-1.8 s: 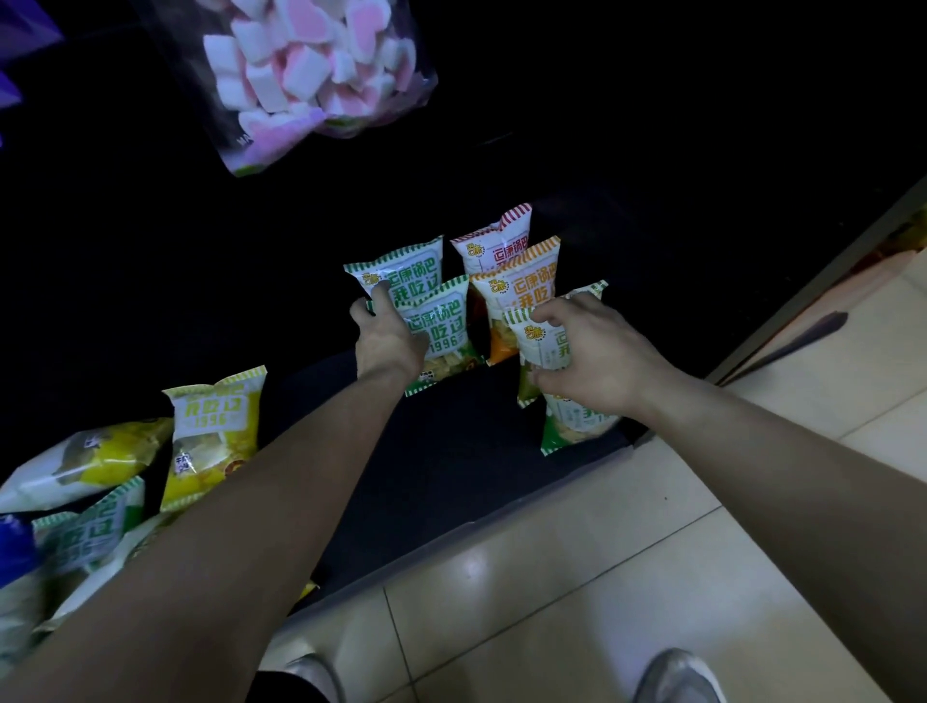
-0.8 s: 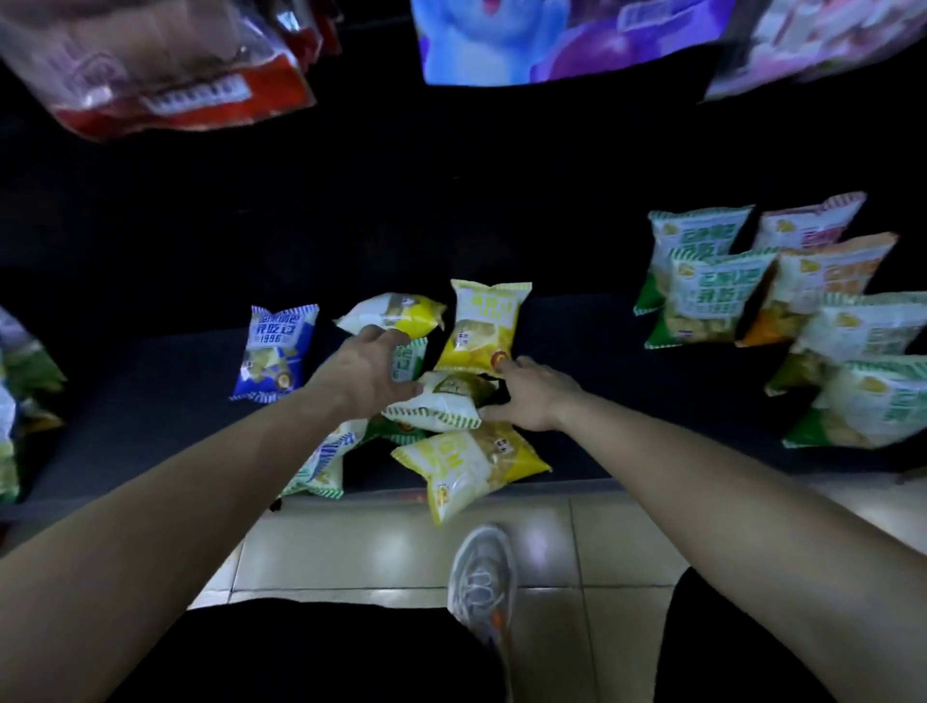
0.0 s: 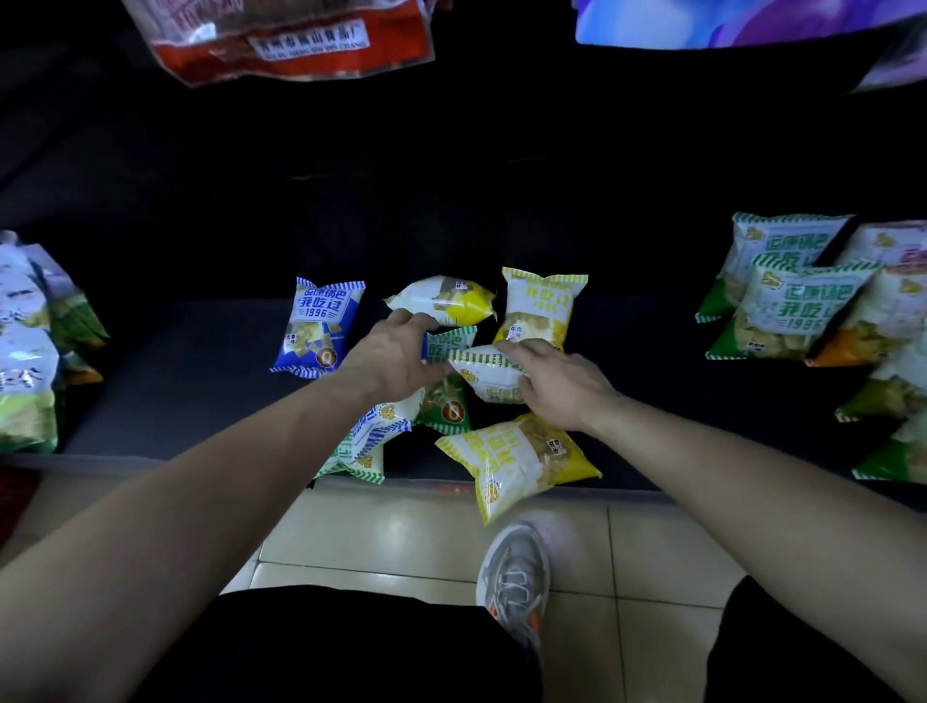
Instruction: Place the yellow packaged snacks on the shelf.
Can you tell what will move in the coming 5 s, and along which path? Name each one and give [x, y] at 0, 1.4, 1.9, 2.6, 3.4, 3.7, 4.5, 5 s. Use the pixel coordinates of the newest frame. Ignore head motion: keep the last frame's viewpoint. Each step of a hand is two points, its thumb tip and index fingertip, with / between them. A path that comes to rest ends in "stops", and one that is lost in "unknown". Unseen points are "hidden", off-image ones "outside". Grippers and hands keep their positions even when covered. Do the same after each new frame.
olive-green and white snack bag: [491, 373] outside [869, 395] [847, 377] [851, 370] [820, 379] stops
left hand: [451, 364]/[434, 317] [902, 442]/[906, 345] [877, 391]/[830, 308] [848, 368]/[811, 308] [844, 354]/[812, 302] [848, 352]/[828, 282] [573, 410]/[542, 321] [491, 404]/[465, 350]
right hand: [521, 377]/[499, 335] outside outside outside outside outside [623, 472]/[631, 440] [522, 451]/[566, 434]

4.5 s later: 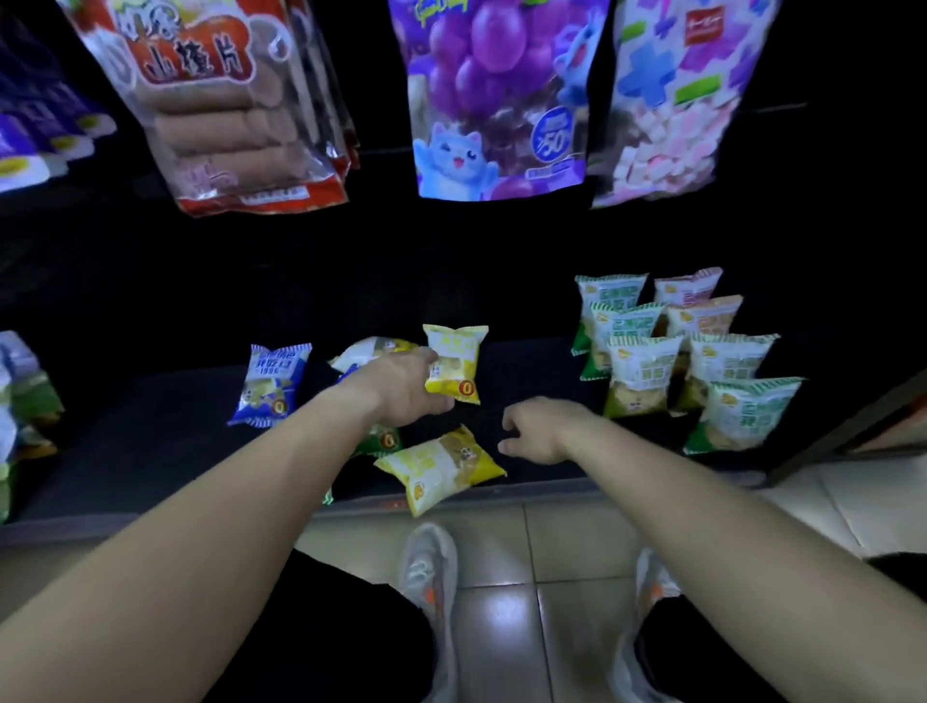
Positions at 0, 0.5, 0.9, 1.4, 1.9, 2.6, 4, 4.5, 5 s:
yellow and white snack bag: [440, 468] [434, 478] [445, 460] [515, 372] [541, 344] [556, 353] [660, 415] [671, 411] [649, 409]
left hand: [452, 399]/[434, 348] [407, 412]/[390, 380] [417, 414]/[403, 387] [472, 400]/[459, 344] [520, 365]/[506, 330] [538, 364]/[523, 306] [650, 421]/[645, 378] [662, 412]/[640, 356] [494, 366]/[473, 327]
right hand: [496, 444]/[507, 428] [442, 459]/[480, 446] [443, 459]/[476, 425] [518, 389]/[531, 312] [566, 365]/[583, 268] [567, 378]/[569, 332] [742, 425]/[751, 398] [725, 416]/[735, 398] [564, 366]/[571, 334]

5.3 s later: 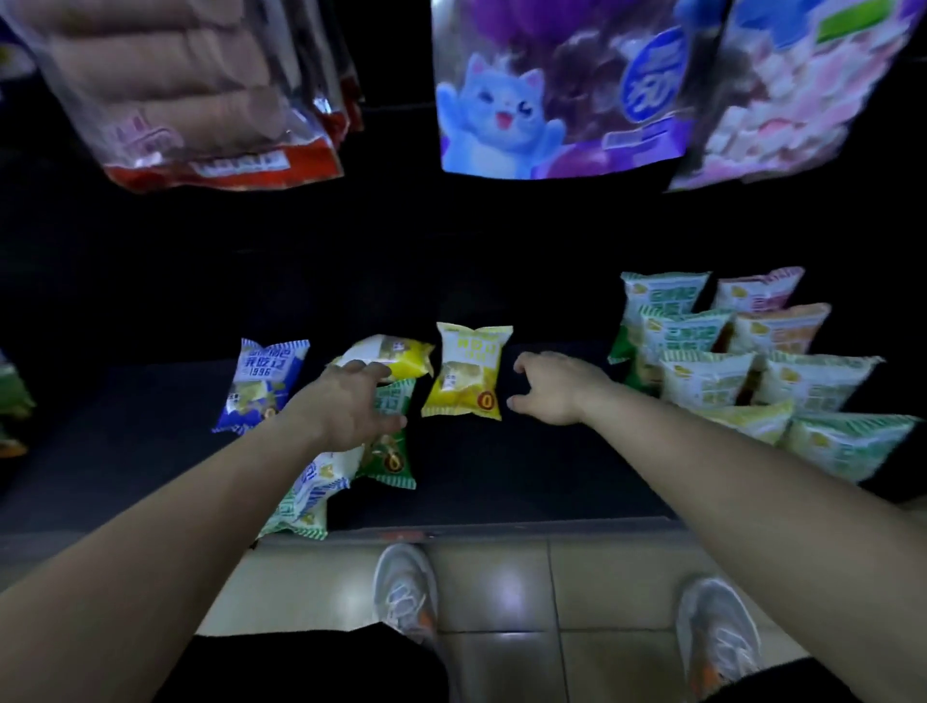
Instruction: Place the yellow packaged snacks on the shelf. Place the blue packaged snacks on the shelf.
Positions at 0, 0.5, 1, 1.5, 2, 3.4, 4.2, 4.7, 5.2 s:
yellow and white snack bag: [468, 371] [461, 365] [480, 363] [571, 379] [575, 345] [582, 311] stops
blue and white snack bag: [326, 473] [326, 473] [326, 473] [326, 473] [326, 473] hidden [305, 450] [331, 439] [534, 459]
left hand: [408, 418]/[386, 362] [425, 399]/[405, 353] [423, 389]/[402, 341] [543, 407]/[527, 332] [573, 358]/[549, 307] [550, 325]/[534, 275] [252, 457]/[230, 420] [273, 438]/[253, 392] [516, 471]/[521, 375]
right hand: [503, 401]/[515, 370] [450, 385]/[495, 376] [484, 401]/[515, 367] [594, 440]/[607, 364] [694, 388]/[710, 338] [621, 376]/[632, 334] [307, 465]/[359, 428] [346, 434]/[370, 396] [544, 442]/[537, 381]

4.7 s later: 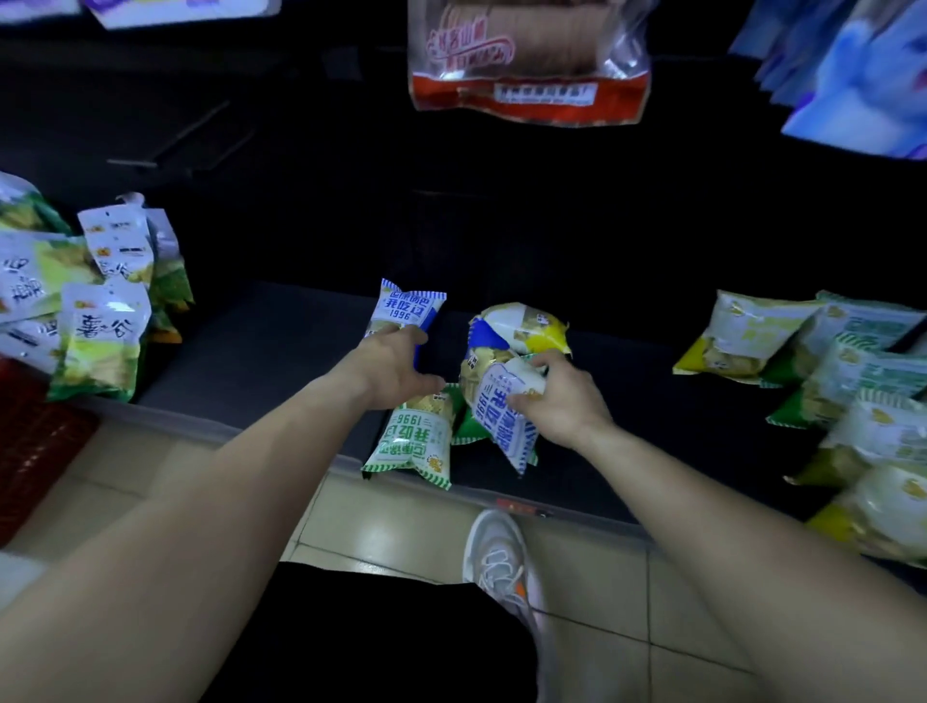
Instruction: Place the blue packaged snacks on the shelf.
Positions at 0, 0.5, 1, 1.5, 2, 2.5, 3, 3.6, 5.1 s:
blue and white snack bag: [500, 397] [909, 503] outside outside [828, 406] [767, 377] [776, 381] [783, 360] [783, 360]
green and white snack bag: [471, 426] [471, 426] [471, 426] [471, 426] [471, 426] [471, 426] [471, 426] [471, 426] [629, 395]
left hand: [442, 382]/[421, 333] [765, 480]/[766, 379] [893, 479]/[860, 423] [876, 492]/[883, 402] [788, 399]/[769, 341] [747, 373]/[737, 333] [761, 372]/[753, 320] [574, 381]/[557, 328] [547, 399]/[528, 328]
right hand: [507, 395]/[530, 363] [805, 457]/[810, 390] outside [910, 485]/[906, 409] outside [896, 448]/[901, 422] [888, 447]/[891, 418] [741, 409]/[741, 373] [643, 459]/[661, 370]

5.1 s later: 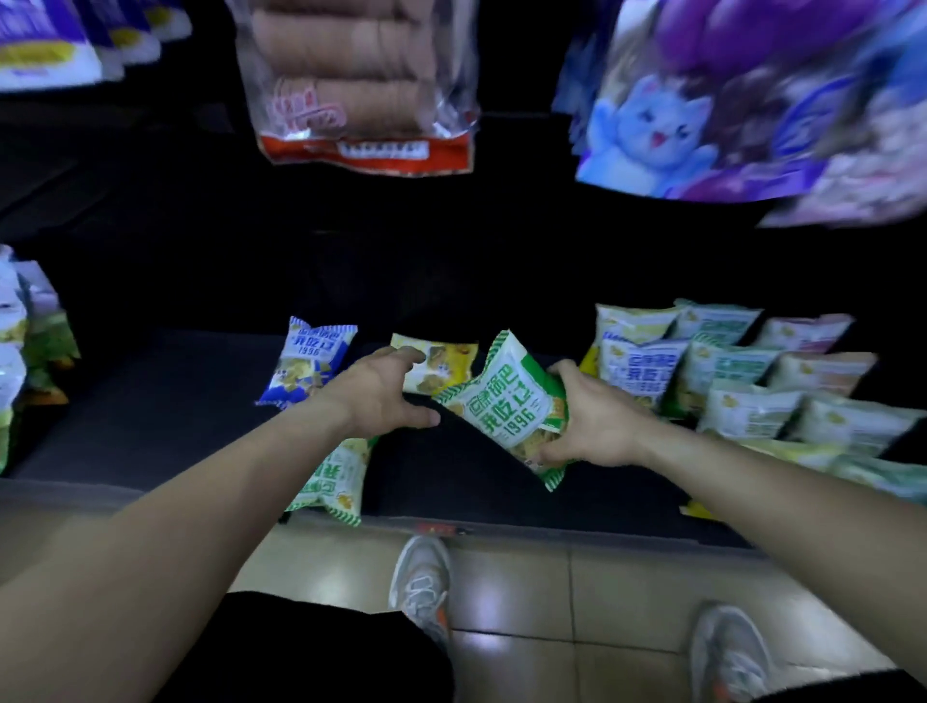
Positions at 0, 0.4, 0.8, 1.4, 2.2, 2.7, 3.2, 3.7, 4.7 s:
green and white snack bag: [511, 407] [653, 407] [682, 419] [652, 422] [652, 413] stops
yellow and white snack bag: [436, 364] [436, 364] [436, 364] [436, 364] [436, 364] [436, 364] [443, 363] [430, 388] [651, 398]
left hand: [440, 419]/[424, 352] [655, 444]/[631, 363] [683, 434]/[665, 352] [649, 430]/[642, 377] [644, 391]/[630, 332] [411, 422]/[383, 371] [384, 401]/[365, 357] [392, 398]/[375, 365] [664, 425]/[628, 373]
right hand: [529, 465]/[544, 381] [665, 484]/[680, 367] [765, 471]/[783, 400] [786, 461]/[808, 410] [719, 431]/[740, 374] [535, 425]/[550, 367] [473, 364]/[475, 342] [432, 414]/[460, 365] [674, 478]/[697, 371]

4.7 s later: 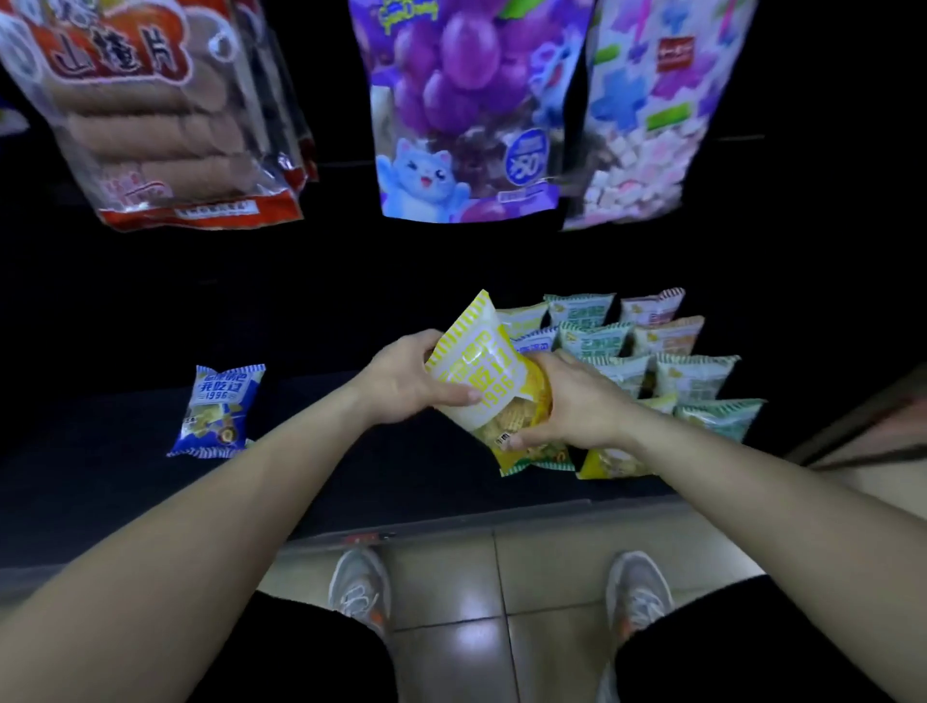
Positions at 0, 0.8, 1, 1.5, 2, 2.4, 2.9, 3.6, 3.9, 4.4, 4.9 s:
yellow and white snack bag: [490, 381] [546, 456] [547, 452] [557, 452] [545, 463] stops
green and white snack bag: [248, 504] [248, 504] [248, 504] [248, 504] [248, 504] [248, 504] [248, 504] [257, 496] [297, 457] [395, 424] [424, 478]
left hand: [480, 400]/[460, 363] [546, 459]/[538, 409] [546, 452]/[537, 404] [558, 457]/[545, 408] [521, 429]/[500, 381] [328, 472]/[302, 423] [160, 525]/[137, 496] [177, 493]/[162, 470] [213, 488]/[199, 449] [379, 481]/[373, 429] [418, 493]/[408, 435]
right hand: [505, 441]/[523, 353] [624, 419]/[632, 381] [617, 418]/[623, 380] [619, 428]/[622, 389] [580, 418]/[588, 383] [444, 444]/[452, 399] [254, 502]/[284, 468] [248, 505]/[295, 454] [291, 476]/[325, 409] [399, 459]/[423, 359] [447, 499]/[432, 410]

